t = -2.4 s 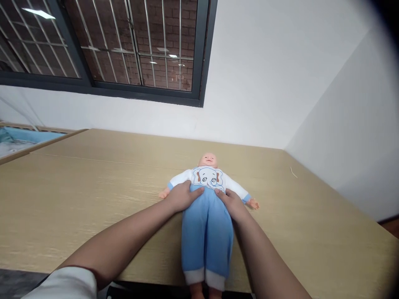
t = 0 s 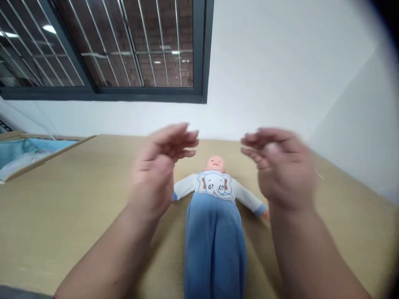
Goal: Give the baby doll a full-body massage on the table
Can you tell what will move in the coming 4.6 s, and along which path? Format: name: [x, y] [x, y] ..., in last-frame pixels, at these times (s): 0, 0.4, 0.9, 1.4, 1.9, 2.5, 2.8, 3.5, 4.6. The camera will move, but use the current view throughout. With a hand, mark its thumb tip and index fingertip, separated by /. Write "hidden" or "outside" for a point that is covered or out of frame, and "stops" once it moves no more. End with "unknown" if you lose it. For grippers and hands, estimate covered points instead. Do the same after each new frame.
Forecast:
left hand: [163, 145]/[174, 129] [203, 156]/[204, 156] [208, 162]/[204, 162] [206, 163]/[206, 161] [205, 163]/[206, 161] [206, 163]/[206, 163] [205, 164]/[204, 162] stops
right hand: [263, 144]/[256, 133] [216, 156]/[215, 155] [211, 163]/[212, 159] [212, 163]/[212, 158] stops

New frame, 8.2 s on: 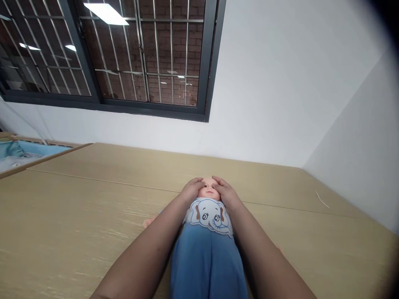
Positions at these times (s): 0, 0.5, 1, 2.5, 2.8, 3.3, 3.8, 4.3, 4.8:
left hand: [207, 184]/[207, 182] [207, 184]/[207, 183] [210, 192]/[206, 180] [208, 195]/[203, 180] [208, 195]/[204, 180] [204, 194]/[203, 180] [209, 195]/[202, 179] [203, 193]/[203, 180] [208, 195]/[202, 180]
right hand: [213, 184]/[212, 177] [213, 183]/[211, 178] [212, 192]/[215, 176] [208, 195]/[212, 177] [208, 194]/[212, 177] [213, 190]/[212, 177] [208, 194]/[212, 176] [215, 191]/[212, 178] [207, 195]/[212, 179]

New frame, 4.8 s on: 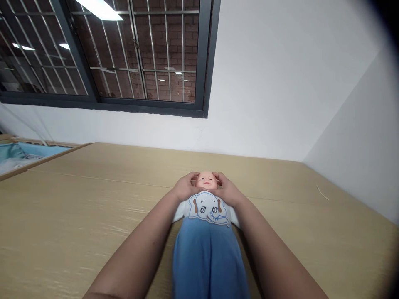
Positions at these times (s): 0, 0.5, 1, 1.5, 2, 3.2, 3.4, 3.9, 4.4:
left hand: [208, 191]/[202, 176] [203, 188]/[203, 176] [208, 191]/[203, 175] [202, 188]/[203, 176] [207, 191]/[203, 175] [203, 189]/[203, 176] [202, 185]/[203, 176] [198, 172]/[196, 176] [200, 168]/[199, 167]
right hand: [207, 191]/[211, 175] [214, 187]/[212, 174] [207, 191]/[211, 174] [215, 186]/[212, 173] [208, 190]/[211, 174] [213, 187]/[212, 173] [214, 184]/[212, 173] [213, 178]/[213, 175] [236, 190]/[235, 182]

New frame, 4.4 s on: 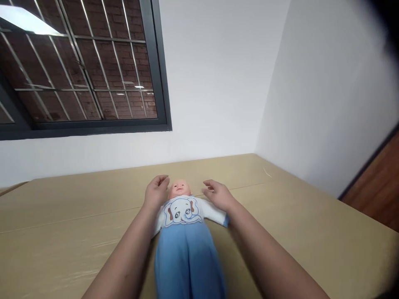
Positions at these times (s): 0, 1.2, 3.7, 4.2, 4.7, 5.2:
left hand: [170, 178]/[170, 178] [197, 169]/[211, 176] [172, 190]/[179, 192] [175, 216]/[175, 203] [170, 220]/[171, 206] [173, 218]/[175, 206]
right hand: [205, 189]/[204, 183] [203, 197]/[198, 182] unknown

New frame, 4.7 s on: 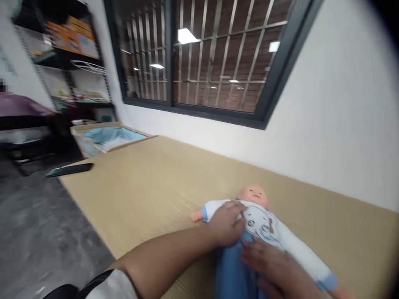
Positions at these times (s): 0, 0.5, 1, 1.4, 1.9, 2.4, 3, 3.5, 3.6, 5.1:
left hand: [246, 221]/[249, 208] [249, 221]/[254, 211] [275, 292]/[304, 268] [260, 249]/[261, 210] [248, 250]/[257, 208] [249, 268]/[256, 208] outside/[291, 253] [255, 243]/[261, 213] [251, 229]/[256, 209] [245, 217]/[245, 203]

